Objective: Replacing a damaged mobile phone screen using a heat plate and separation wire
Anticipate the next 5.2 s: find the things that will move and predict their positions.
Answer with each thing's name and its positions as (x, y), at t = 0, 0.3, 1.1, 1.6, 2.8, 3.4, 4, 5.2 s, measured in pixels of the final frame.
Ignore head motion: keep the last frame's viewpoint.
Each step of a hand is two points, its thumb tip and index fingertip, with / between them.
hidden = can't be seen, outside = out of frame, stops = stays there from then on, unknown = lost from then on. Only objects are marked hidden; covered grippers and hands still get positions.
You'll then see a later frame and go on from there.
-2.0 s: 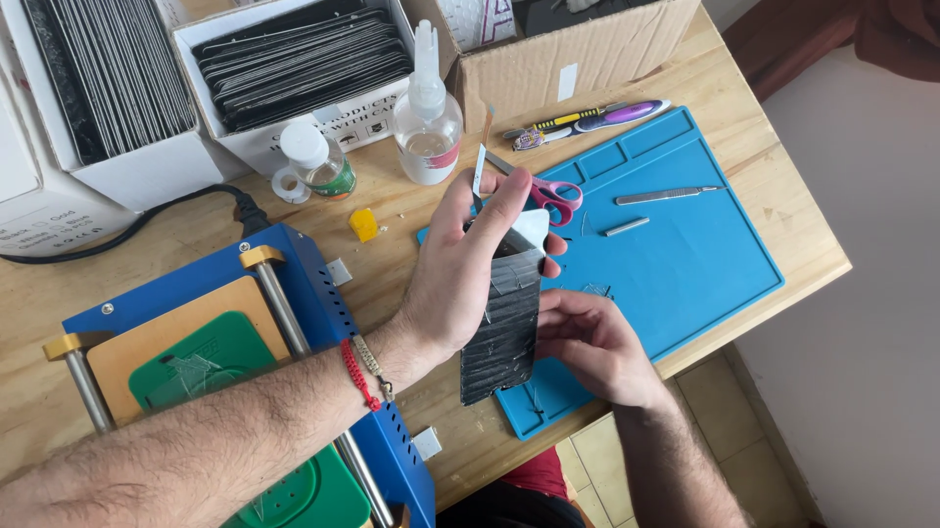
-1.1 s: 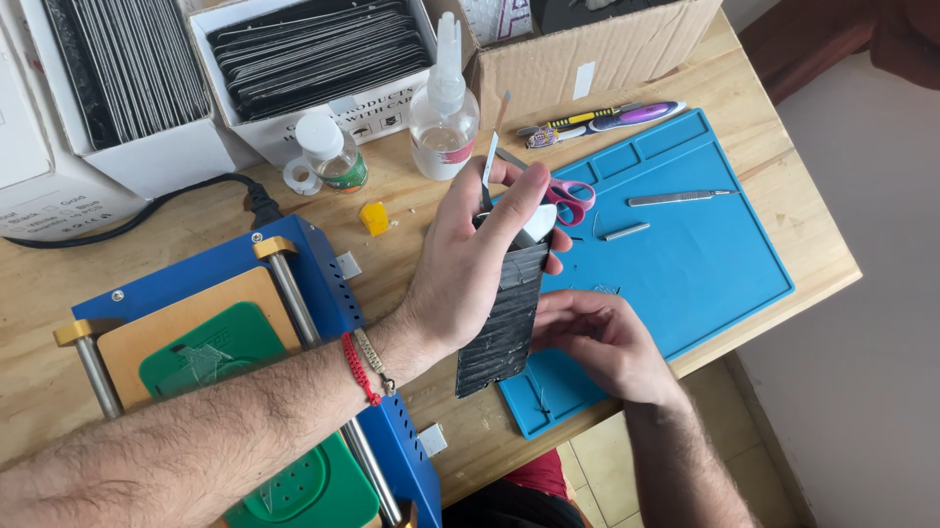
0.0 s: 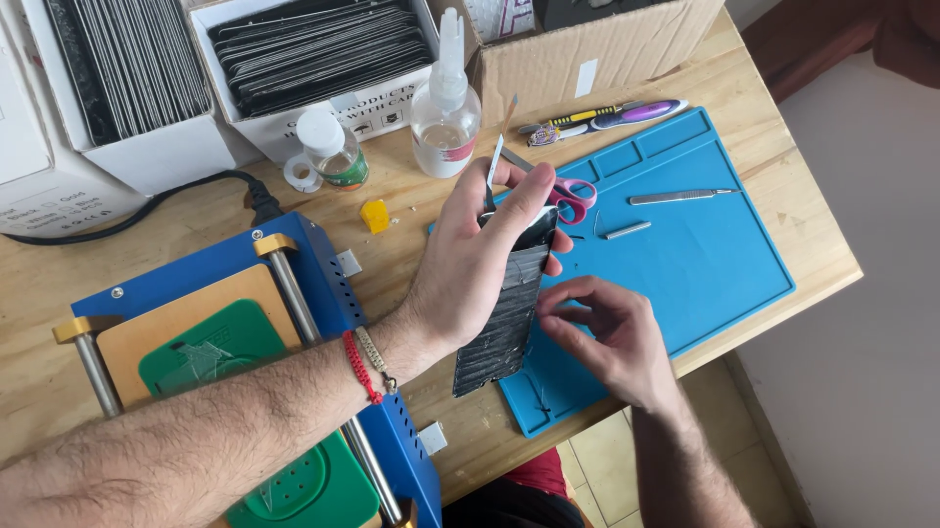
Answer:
right hand: (546, 323)/(543, 308) (524, 354)/(529, 336) (530, 362)/(516, 335) (522, 366)/(504, 330) (511, 361)/(529, 348) (516, 366)/(529, 355) (515, 356)/(519, 342) (531, 366)/(509, 393)

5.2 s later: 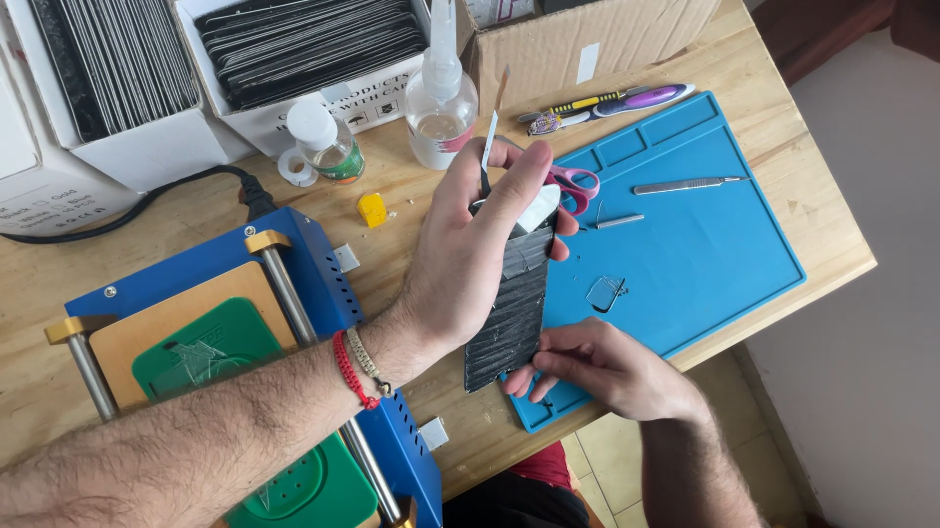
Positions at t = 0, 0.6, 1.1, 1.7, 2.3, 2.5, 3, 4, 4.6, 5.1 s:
cracked black phone screen: (514, 290) (502, 284) (516, 293) (511, 298) (545, 303) (572, 294) (574, 301) (639, 337) (594, 307) (544, 309)
left hand: (541, 148)/(535, 184) (527, 140)/(526, 174) (541, 150)/(540, 185) (537, 149)/(550, 190) (549, 180)/(586, 196) (549, 224)/(544, 236) (513, 207)/(516, 234) (513, 248)/(529, 221) outside outside
right hand: (532, 360)/(511, 387) (529, 342)/(523, 342) (537, 334)/(543, 342) (547, 324)/(571, 317) (558, 338)/(556, 310) (582, 330)/(579, 297) (586, 338)/(582, 310) (676, 365)/(654, 336) (622, 324)/(626, 288) (633, 288)/(654, 272)

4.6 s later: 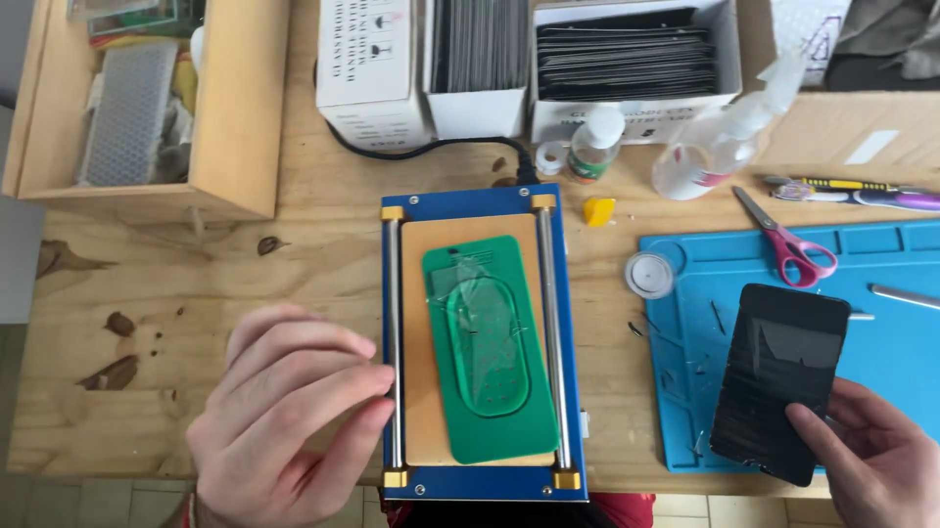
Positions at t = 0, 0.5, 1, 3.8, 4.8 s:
cracked black phone screen: (780, 381) (747, 368) stops
green perforated silicone pad: (489, 349) (489, 349) (489, 349) (565, 361) outside
broken glass shards: (482, 315) (482, 315) (482, 315) (547, 351) hidden
left hand: (382, 393)/(385, 378) (326, 489)/(313, 488) (489, 494)/(470, 445) (469, 516)/(484, 511) (900, 338)/outside
right hand: (797, 413)/(813, 380) (840, 379)/(872, 373) (560, 458)/(532, 426) (648, 404)/(641, 378) outside

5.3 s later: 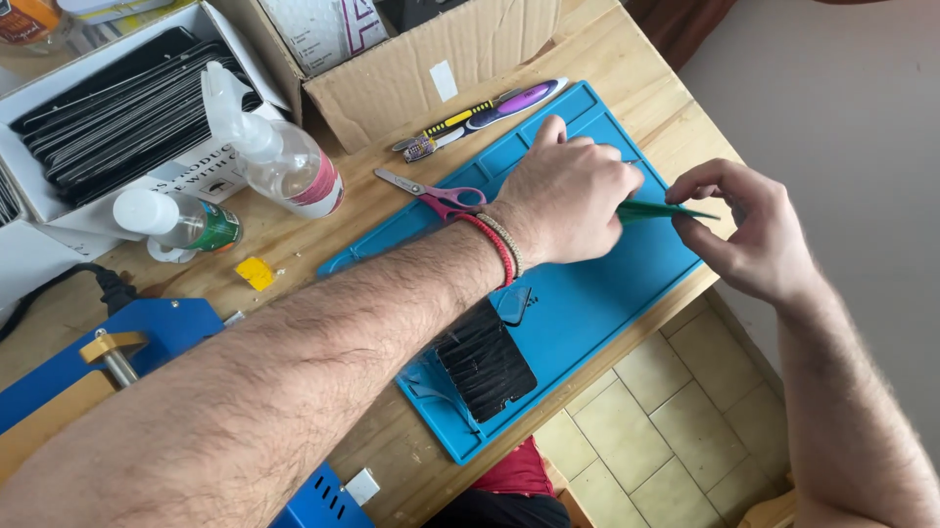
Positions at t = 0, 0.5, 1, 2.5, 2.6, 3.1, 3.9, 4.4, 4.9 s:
green perforated silicone pad: (624, 211) (642, 231) (625, 203) (568, 187) stops
left hand: (604, 211)/(608, 208) (624, 224)/(630, 199) (539, 165)/(578, 145) (547, 195)/(516, 148) (495, 170)/(534, 124) (529, 145)/(532, 149) (542, 160)/(547, 160) (549, 160)/(558, 156) (553, 169)/(558, 150)
right hand: (685, 216)/(673, 197) (691, 249)/(683, 233) (684, 216)/(669, 183) (665, 175)/(656, 170) (660, 166)/(641, 170) (559, 174)/(564, 155) (582, 183)/(594, 165) (593, 194)/(596, 186) (550, 208)/(572, 196)

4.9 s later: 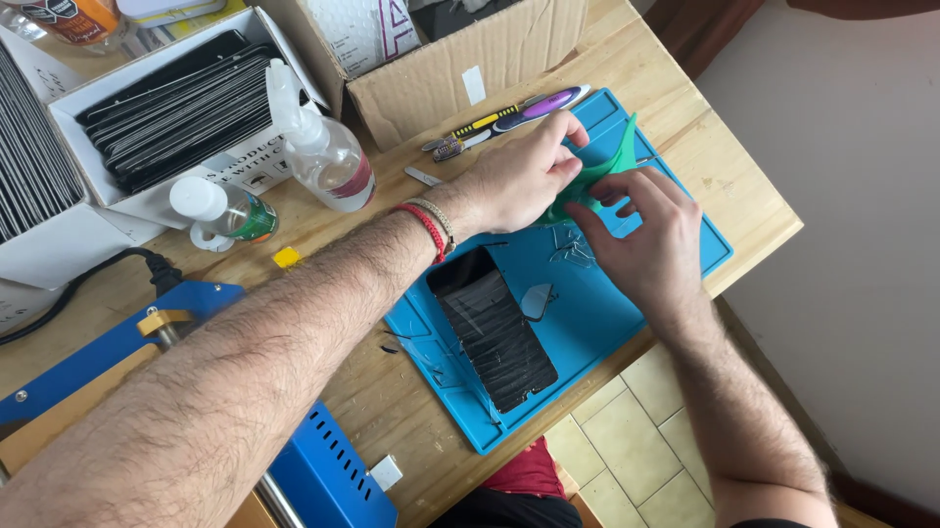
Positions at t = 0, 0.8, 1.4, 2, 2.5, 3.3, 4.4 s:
green perforated silicone pad: (585, 182) (581, 186) (590, 180) (692, 121) (691, 184) (620, 238) (506, 213)
left hand: (576, 167)/(580, 149) (573, 187)/(583, 150) (561, 189)/(583, 177) (517, 146)/(544, 110) (531, 189)/(581, 143) (576, 186)/(619, 149) (519, 182)/(538, 194)
right hand: (572, 204)/(594, 193) (613, 222)/(595, 213) (642, 153)/(612, 161) (704, 136)/(713, 127) (696, 215)/(695, 187) (605, 241)/(588, 218) (592, 271)/(613, 187)

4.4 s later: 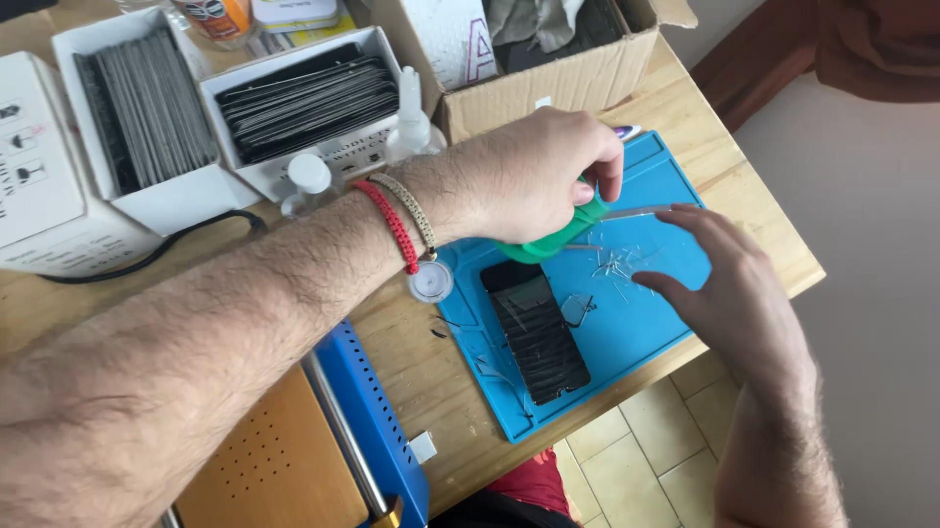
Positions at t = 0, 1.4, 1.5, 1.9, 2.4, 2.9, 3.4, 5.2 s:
green perforated silicone pad: (555, 227) (318, 429) (318, 429) (272, 422) (291, 435) (268, 436) (247, 429) (247, 429)
left hand: (590, 191)/(604, 203) outside outside (261, 527)/(162, 394) (277, 509)/(201, 389) outside/(206, 393) outside/(184, 398) unknown
right hand: (635, 282)/(661, 210) (438, 356)/(416, 343) (400, 412)/(356, 381) (286, 498)/(219, 363) (327, 480)/(250, 360) (322, 498)/(257, 365) (326, 489)/(288, 387) (588, 278)/(579, 267)

